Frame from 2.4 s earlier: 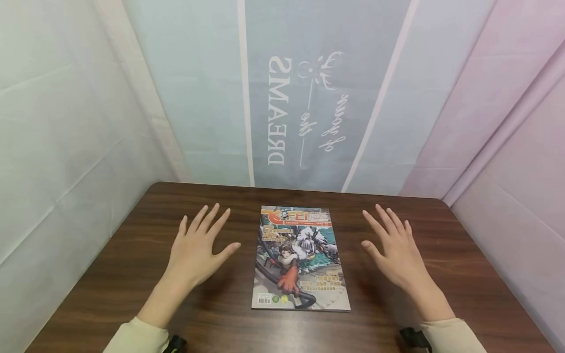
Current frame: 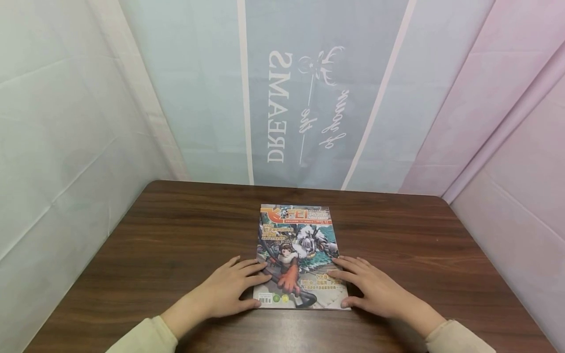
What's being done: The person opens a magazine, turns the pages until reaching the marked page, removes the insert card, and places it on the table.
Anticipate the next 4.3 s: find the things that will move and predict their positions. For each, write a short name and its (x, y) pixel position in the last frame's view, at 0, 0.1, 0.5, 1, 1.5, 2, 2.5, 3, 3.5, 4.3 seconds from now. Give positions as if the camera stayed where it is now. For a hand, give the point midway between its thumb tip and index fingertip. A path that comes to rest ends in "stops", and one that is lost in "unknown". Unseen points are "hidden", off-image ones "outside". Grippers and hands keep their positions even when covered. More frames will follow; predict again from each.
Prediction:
illustrated magazine: (298, 254) (298, 254) (298, 254) (299, 255) (299, 254) (297, 254) (284, 253) (267, 253) (259, 253) (257, 253)
left hand: (270, 294) (270, 294) (282, 293) (326, 285) (322, 272) (287, 253) (241, 249) (204, 257) (183, 273) (183, 287)
right hand: (339, 291) (338, 290) (338, 284) (334, 272) (337, 263) (343, 262) (342, 281) (342, 296) stops

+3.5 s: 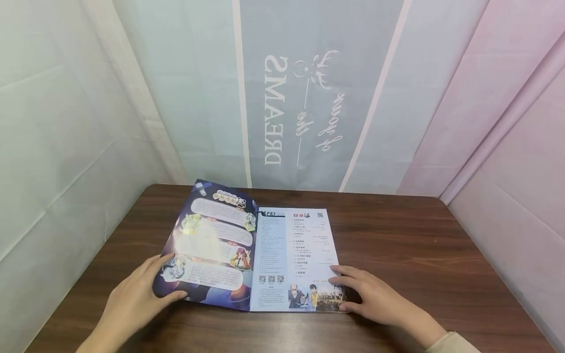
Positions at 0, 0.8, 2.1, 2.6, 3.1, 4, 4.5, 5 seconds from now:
left hand: (181, 277) (182, 291) (187, 287) (236, 281) (292, 276) (276, 253) (237, 252) (203, 257)
right hand: (337, 298) (338, 297) (335, 277) (330, 269) (314, 259) (313, 247) (324, 267) (334, 283)

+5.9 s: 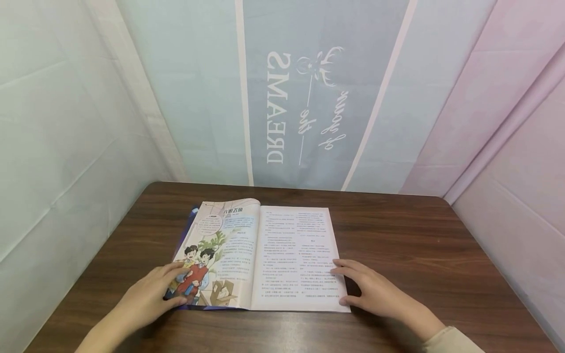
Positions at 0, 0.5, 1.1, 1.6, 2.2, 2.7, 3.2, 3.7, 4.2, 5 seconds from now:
left hand: (190, 289) (189, 290) (193, 288) (244, 287) (309, 274) (309, 263) (290, 259) (243, 246) (205, 252) (186, 269)
right hand: (341, 290) (341, 291) (341, 285) (337, 272) (329, 260) (322, 255) (327, 249) (333, 266) (339, 279) (341, 293)

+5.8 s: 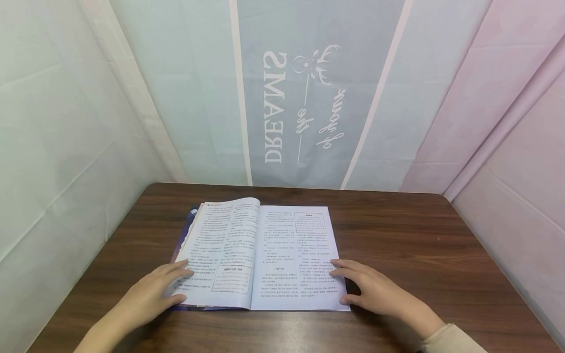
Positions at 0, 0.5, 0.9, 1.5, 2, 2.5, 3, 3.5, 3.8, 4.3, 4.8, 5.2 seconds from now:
left hand: (190, 290) (190, 290) (190, 290) (208, 284) (261, 282) (297, 276) (291, 262) (253, 251) (231, 249) (204, 255) (188, 269) (178, 281)
right hand: (341, 291) (339, 288) (337, 281) (332, 268) (323, 261) (315, 258) (310, 252) (320, 255) (328, 260) (334, 270) (337, 280) (339, 288)

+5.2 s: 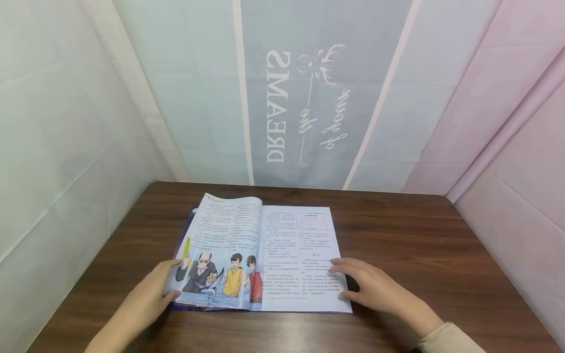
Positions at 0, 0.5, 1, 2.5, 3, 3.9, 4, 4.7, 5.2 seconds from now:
left hand: (180, 281) (181, 286) (182, 290) (206, 269) (257, 269) (289, 256) (288, 254) (266, 241) (237, 242)

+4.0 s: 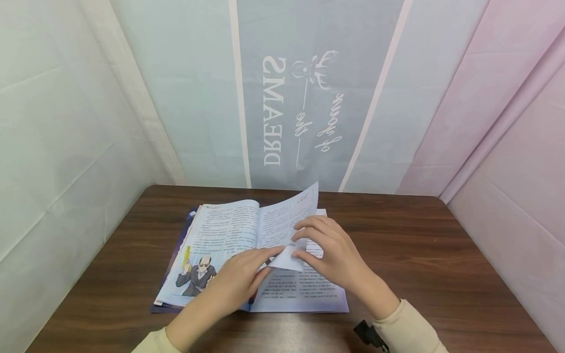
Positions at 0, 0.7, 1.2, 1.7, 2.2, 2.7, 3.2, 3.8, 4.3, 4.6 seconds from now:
left hand: (282, 261) (262, 248) (234, 248) (212, 257) (197, 261) (194, 285) (187, 292) (185, 293) (201, 289) (221, 287)
right hand: (297, 250) (307, 258) (321, 272) (330, 284) (336, 292) (337, 294) (337, 294) (335, 290) (332, 280) (330, 274)

